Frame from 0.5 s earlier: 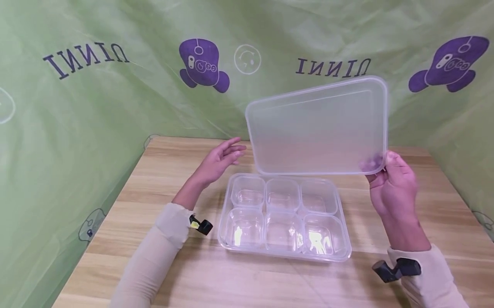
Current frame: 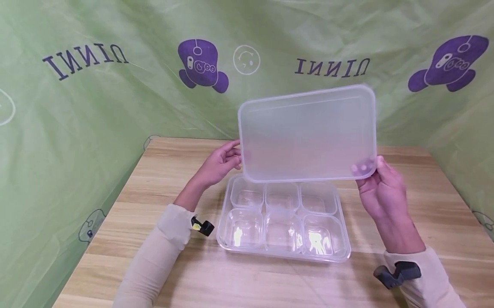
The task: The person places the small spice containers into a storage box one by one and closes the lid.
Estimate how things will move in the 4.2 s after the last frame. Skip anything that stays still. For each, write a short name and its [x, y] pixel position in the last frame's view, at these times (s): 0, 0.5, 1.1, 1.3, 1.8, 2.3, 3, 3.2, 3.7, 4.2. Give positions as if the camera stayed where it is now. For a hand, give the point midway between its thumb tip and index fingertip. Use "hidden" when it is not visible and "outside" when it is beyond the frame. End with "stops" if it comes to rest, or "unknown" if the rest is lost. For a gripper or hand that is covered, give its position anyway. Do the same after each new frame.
translucent rectangular plastic lid: [307, 137] [299, 150] [289, 172] [291, 185] [289, 200] [283, 209] stops
left hand: [243, 150] [238, 148] [233, 157] [233, 165] [232, 177] [227, 183] [227, 188] [228, 188] [229, 186] [235, 175]
right hand: [378, 159] [367, 167] [353, 178] [350, 183] [347, 196] [341, 204] [339, 205] [338, 205] [338, 205] [339, 186]

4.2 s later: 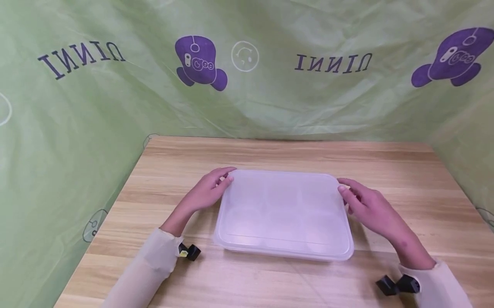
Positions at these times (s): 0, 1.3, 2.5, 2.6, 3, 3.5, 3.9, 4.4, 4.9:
left hand: [234, 174] [235, 174] [230, 198] [228, 207] [226, 232] [220, 240] stops
right hand: [340, 185] [334, 180] [343, 220] [346, 228] [359, 254] [358, 254] [360, 256] [359, 251] unknown

